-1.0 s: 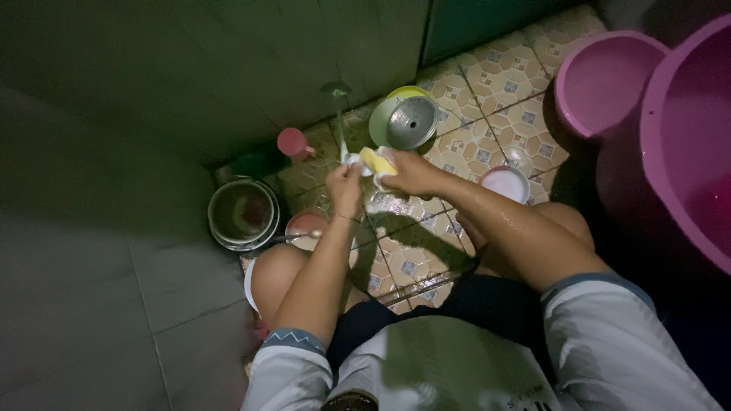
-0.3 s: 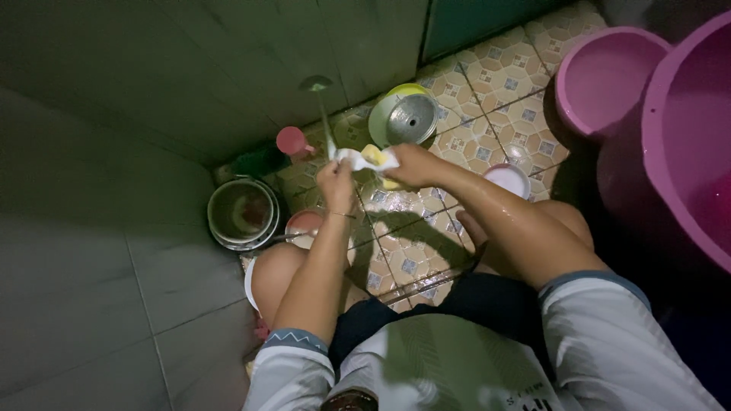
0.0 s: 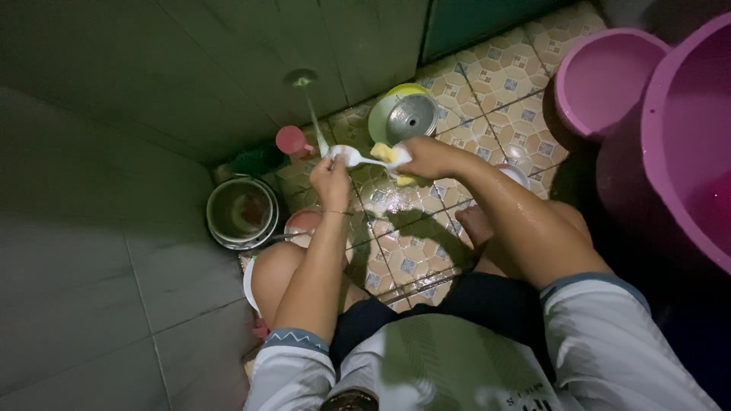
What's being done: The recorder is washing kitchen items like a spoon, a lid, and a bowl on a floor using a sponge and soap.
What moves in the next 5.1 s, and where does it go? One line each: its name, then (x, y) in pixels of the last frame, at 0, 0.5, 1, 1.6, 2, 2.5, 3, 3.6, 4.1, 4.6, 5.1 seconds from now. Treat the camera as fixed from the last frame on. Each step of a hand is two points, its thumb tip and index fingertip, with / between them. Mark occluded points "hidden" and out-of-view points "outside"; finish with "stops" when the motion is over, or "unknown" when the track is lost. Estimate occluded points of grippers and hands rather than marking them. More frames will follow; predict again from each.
yellow soapy sponge: (391, 159) (407, 148) (410, 128) (411, 125) (409, 127) (409, 128) (407, 130) (406, 133) (405, 135) (399, 145) (394, 153)
right hand: (395, 172)/(395, 166) (412, 162)/(413, 158) (412, 144)/(412, 125) (411, 139)/(415, 129) (408, 142)/(412, 131) (409, 143)/(411, 134) (407, 144)/(410, 133) (406, 146)/(411, 135) (406, 149)/(409, 138) (400, 156)/(402, 143) (394, 165)/(396, 155)

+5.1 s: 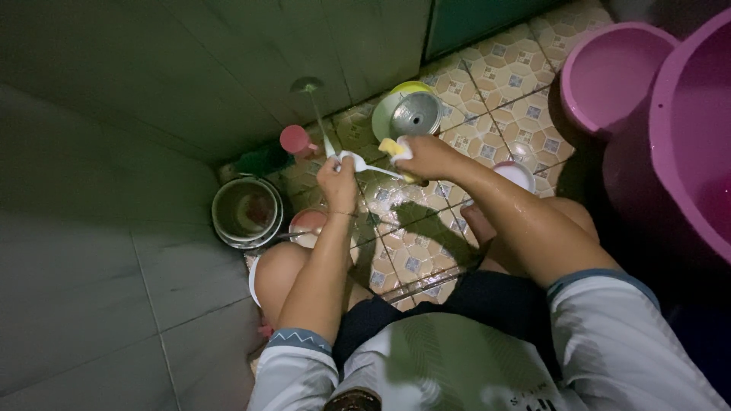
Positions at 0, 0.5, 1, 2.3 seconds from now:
yellow soapy sponge: (396, 152) (394, 148) (413, 125) (382, 166)
long metal ladle: (319, 119) (318, 117) (319, 118) (348, 124)
left hand: (347, 156)/(348, 165) (346, 157)/(344, 165) (345, 157)/(345, 159) (367, 170)/(364, 172)
right hand: (396, 164)/(399, 154) (396, 162)/(399, 149) (410, 139)/(410, 133) (380, 178)/(379, 165)

